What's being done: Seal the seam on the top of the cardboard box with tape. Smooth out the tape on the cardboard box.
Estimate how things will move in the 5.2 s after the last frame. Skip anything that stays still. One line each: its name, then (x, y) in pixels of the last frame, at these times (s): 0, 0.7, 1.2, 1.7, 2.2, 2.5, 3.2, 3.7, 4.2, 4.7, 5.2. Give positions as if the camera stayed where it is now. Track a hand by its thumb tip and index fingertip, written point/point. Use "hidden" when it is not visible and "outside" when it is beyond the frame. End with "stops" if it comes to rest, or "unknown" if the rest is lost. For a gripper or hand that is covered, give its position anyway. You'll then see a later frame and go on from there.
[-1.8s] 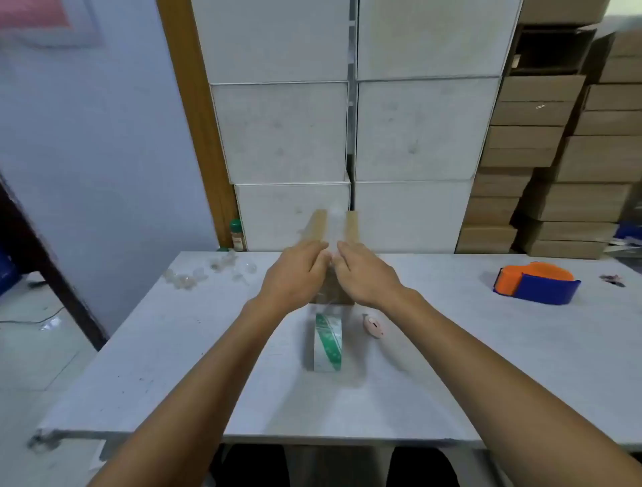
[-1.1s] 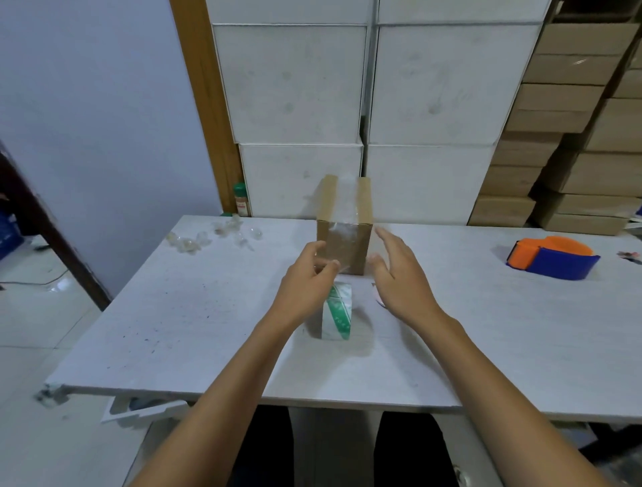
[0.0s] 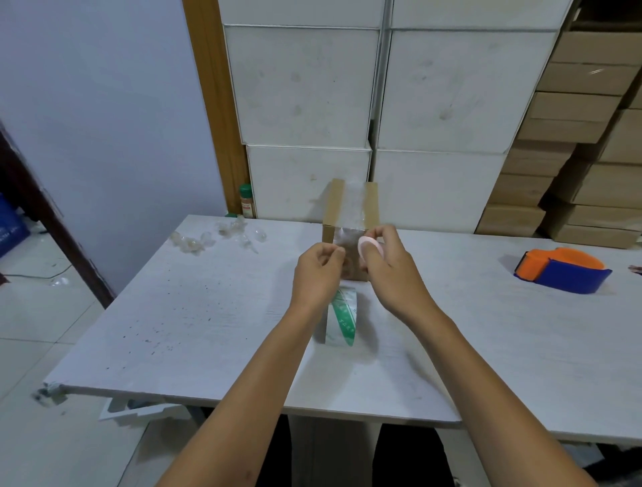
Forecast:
clear tape roll with green and white core: (341, 316) (341, 316) (341, 316) (341, 316) (341, 316) (341, 316) (341, 316) (335, 320) (298, 325) (287, 329) (287, 329)
small pink oval cutter: (369, 248) (354, 239) (344, 234) (344, 235) (347, 238) (353, 250) (365, 277) (373, 295) (368, 294) (373, 300) (376, 302)
left hand: (338, 249)/(346, 252) (339, 242)/(348, 248) (336, 241)/(348, 251) (339, 243)/(350, 250) (339, 244)/(351, 250) (338, 241)/(348, 246) (342, 245)/(346, 248) (332, 249)/(329, 238) (284, 287)/(266, 259) (238, 313)/(239, 296) (233, 308)/(239, 280)
right hand: (368, 240)/(363, 243) (348, 237)/(349, 240) (344, 231)/(342, 236) (346, 232)/(345, 238) (348, 236)/(352, 244) (359, 242)/(361, 247) (362, 247)/(365, 252) (368, 292)/(369, 294) (367, 296)/(367, 295) (373, 304)/(372, 298) (369, 301)/(374, 282)

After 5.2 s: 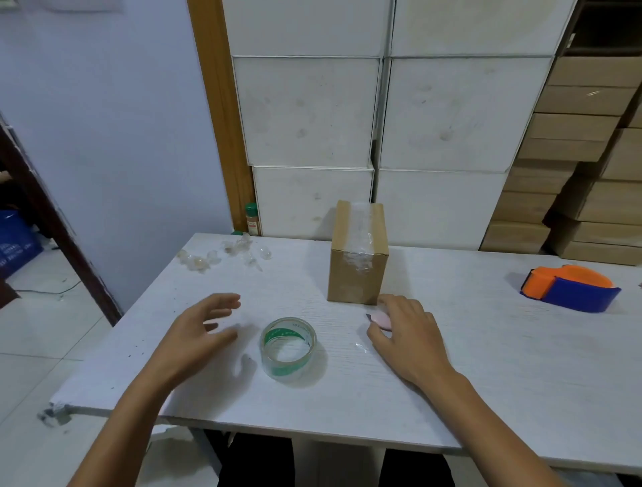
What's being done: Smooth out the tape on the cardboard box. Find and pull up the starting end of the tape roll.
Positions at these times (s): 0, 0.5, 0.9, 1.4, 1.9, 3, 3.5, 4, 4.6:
clear tape roll with green and white core: (288, 348) (288, 348) (288, 348) (288, 348) (288, 348) (283, 352) (283, 353) (301, 345) (372, 334)
left hand: (237, 327)/(243, 299) (353, 256)/(355, 230) (346, 260)/(349, 242) (348, 262)/(351, 245) (347, 260)/(350, 248) (246, 330)/(254, 319) (242, 317)/(248, 306) (283, 287)/(282, 270) (362, 284)/(364, 266)
right hand: (373, 320)/(377, 300) (363, 257)/(365, 233) (368, 265)/(364, 244) (366, 260)/(366, 247) (366, 259)/(366, 248) (255, 315)/(253, 314) (254, 326)/(258, 326) (296, 303)/(290, 310) (364, 291)/(359, 293)

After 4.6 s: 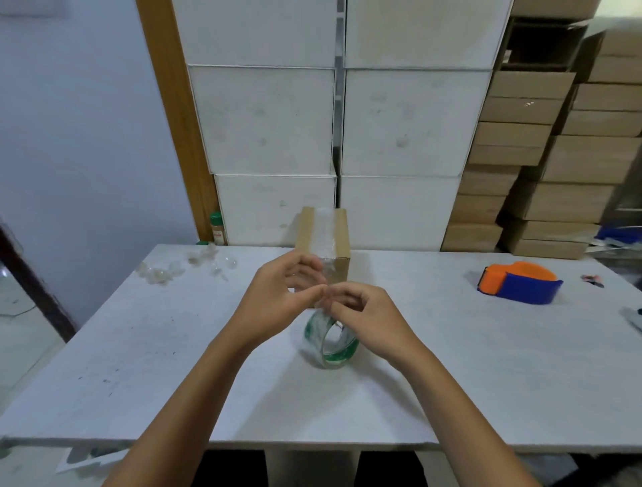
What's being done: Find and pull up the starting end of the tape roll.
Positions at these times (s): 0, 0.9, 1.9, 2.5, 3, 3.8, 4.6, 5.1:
clear tape roll with green and white core: (332, 337) (324, 343) (327, 343) (325, 343) (327, 344) (321, 350) (319, 346) (314, 341)
left hand: (322, 288)/(323, 271) (311, 278)/(300, 275) (318, 294)/(322, 263) (322, 304)/(328, 296) (321, 303)/(324, 297) (316, 300)/(323, 300) (303, 298)/(297, 282) (298, 307)/(304, 299)
right hand: (324, 295)/(320, 297) (321, 304)/(321, 303) (327, 303)/(327, 307) (331, 306)/(328, 302) (331, 303)/(331, 307) (329, 300)/(323, 306) (311, 339)/(329, 302) (298, 367)/(317, 312)

